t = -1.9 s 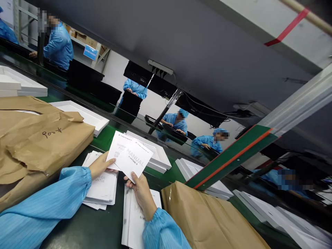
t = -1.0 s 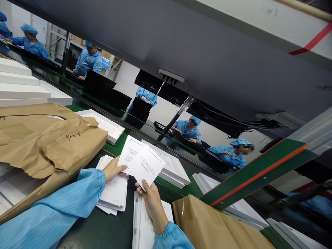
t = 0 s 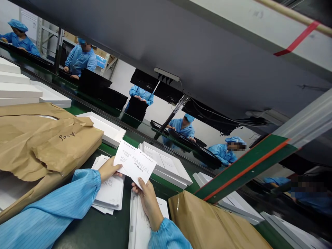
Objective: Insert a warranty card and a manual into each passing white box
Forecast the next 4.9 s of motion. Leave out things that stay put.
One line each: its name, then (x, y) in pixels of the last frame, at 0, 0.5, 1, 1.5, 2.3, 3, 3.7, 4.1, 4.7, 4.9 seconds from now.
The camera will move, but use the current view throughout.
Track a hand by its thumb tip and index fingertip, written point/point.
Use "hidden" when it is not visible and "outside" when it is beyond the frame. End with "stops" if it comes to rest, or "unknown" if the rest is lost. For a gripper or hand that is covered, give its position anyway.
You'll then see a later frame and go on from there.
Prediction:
white warranty card: (126, 158) (127, 160) (126, 158) (126, 159) (126, 159) (111, 132) (114, 131) stops
white manual booklet: (140, 167) (143, 168) (142, 168) (142, 168) (143, 169) (151, 171) (153, 170) (152, 154) (133, 138) (134, 140)
left hand: (124, 164)/(124, 160) (124, 164)/(124, 160) (125, 164)/(124, 160) (124, 164)/(124, 161) (124, 164)/(124, 160) (119, 142)/(119, 141) unknown
right hand: (140, 176)/(136, 176) (140, 177)/(136, 176) (139, 177)/(136, 176) (140, 177)/(136, 176) (140, 176)/(136, 176) (140, 177)/(138, 179) (141, 176)/(138, 179) (144, 169)/(144, 170) (144, 147)/(144, 147) (145, 149)/(146, 149)

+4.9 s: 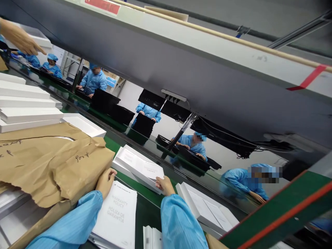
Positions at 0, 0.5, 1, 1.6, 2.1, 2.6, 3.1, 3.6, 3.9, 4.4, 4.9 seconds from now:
white manual booklet: (150, 171) (157, 174) (165, 196) stops
white warranty card: (117, 212) (117, 212) (117, 212) (117, 212) (115, 212) (117, 213) (120, 207) (132, 196) (132, 196) (132, 203) (132, 200)
white manual booklet: outside outside outside outside outside outside outside outside outside (146, 211) (151, 209)
left hand: (114, 174)/(117, 174) (115, 175)/(117, 176) (114, 175)/(117, 176) (111, 175)/(115, 173) (114, 176)/(119, 176) (125, 185)/(127, 184) (123, 199)/(124, 199) (130, 186)/(130, 185) (129, 188)/(130, 185) (136, 199)/(135, 189) (136, 199)/(133, 188)
right hand: (156, 174)/(157, 174) (152, 179)/(153, 179) (162, 182)/(159, 182) outside/(116, 226) outside/(116, 225) outside/(116, 225) outside/(122, 224) outside outside (143, 224)/(138, 207) (151, 215)/(153, 203)

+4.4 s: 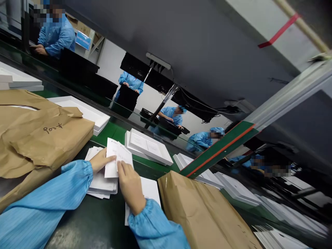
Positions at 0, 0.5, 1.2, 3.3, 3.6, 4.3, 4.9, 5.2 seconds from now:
white warranty card: (114, 158) (115, 157) (124, 150) hidden (123, 152) (119, 149) (119, 148) (124, 150)
white manual booklet: (123, 159) (127, 158) (143, 154) hidden (141, 158) (134, 155) (134, 154) (147, 154)
right hand: (124, 171)/(120, 161) (131, 164)/(134, 157) (143, 163)/(141, 160) unknown

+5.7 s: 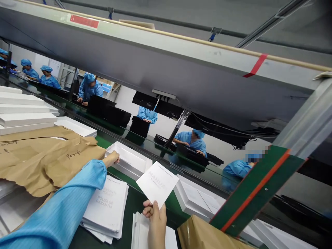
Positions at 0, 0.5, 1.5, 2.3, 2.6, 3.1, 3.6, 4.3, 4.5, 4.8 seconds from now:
white warranty card: (122, 156) (127, 160) (140, 169) stops
white manual booklet: (157, 184) (146, 181) hidden (130, 165) stops
white warranty card: (106, 203) (106, 203) (106, 203) (105, 197) (108, 199) (121, 198) (119, 173) (122, 176) stops
white manual booklet: hidden hidden hidden (146, 247) (146, 247) (146, 247) (146, 247) outside outside outside

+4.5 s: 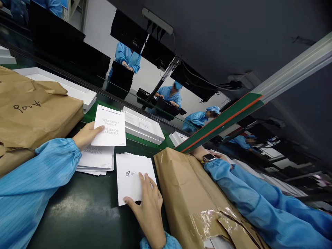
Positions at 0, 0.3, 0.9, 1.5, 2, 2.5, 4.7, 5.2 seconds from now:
white warranty card: (109, 127) (109, 126) (108, 125) (106, 135) (106, 128) (113, 128) (120, 124) (110, 114)
white manual booklet: (135, 178) (134, 181) (132, 182) (121, 133) (123, 132) (129, 134) (139, 131) (137, 133)
left hand: (106, 126)/(107, 122) (106, 125)/(108, 121) (106, 124)/(106, 122) (115, 138)/(117, 126) (112, 132)/(113, 122) (114, 139)/(115, 131) (110, 128)/(109, 128) unknown
right hand: (128, 197)/(139, 174) (125, 200)/(141, 172) (149, 190)/(161, 172) (114, 153)/(111, 146) (127, 144)/(125, 143) (130, 144)/(128, 144) (133, 144)/(133, 145) (131, 144)/(132, 147)

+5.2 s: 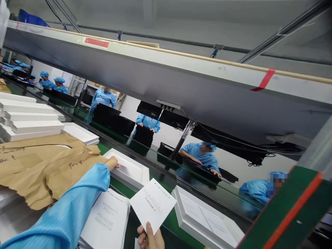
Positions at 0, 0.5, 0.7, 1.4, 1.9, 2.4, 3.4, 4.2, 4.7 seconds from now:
white warranty card: (126, 176) (120, 166) (118, 163) (118, 163) (118, 163) (118, 163) (118, 163) hidden hidden
white manual booklet: (153, 205) (150, 208) (152, 193) (140, 173) (144, 179) (144, 179) (144, 179) hidden hidden
white warranty card: (107, 219) (107, 219) (107, 219) (107, 219) (107, 219) (112, 214) (123, 204) (122, 205) hidden
white manual booklet: outside outside outside outside outside outside outside (142, 203) hidden
right hand: (145, 222)/(146, 228) (145, 222)/(147, 221) (148, 206)/(149, 204) (145, 176)/(147, 178) (129, 213)/(128, 207) outside/(110, 225) outside (160, 223)/(159, 225) unknown

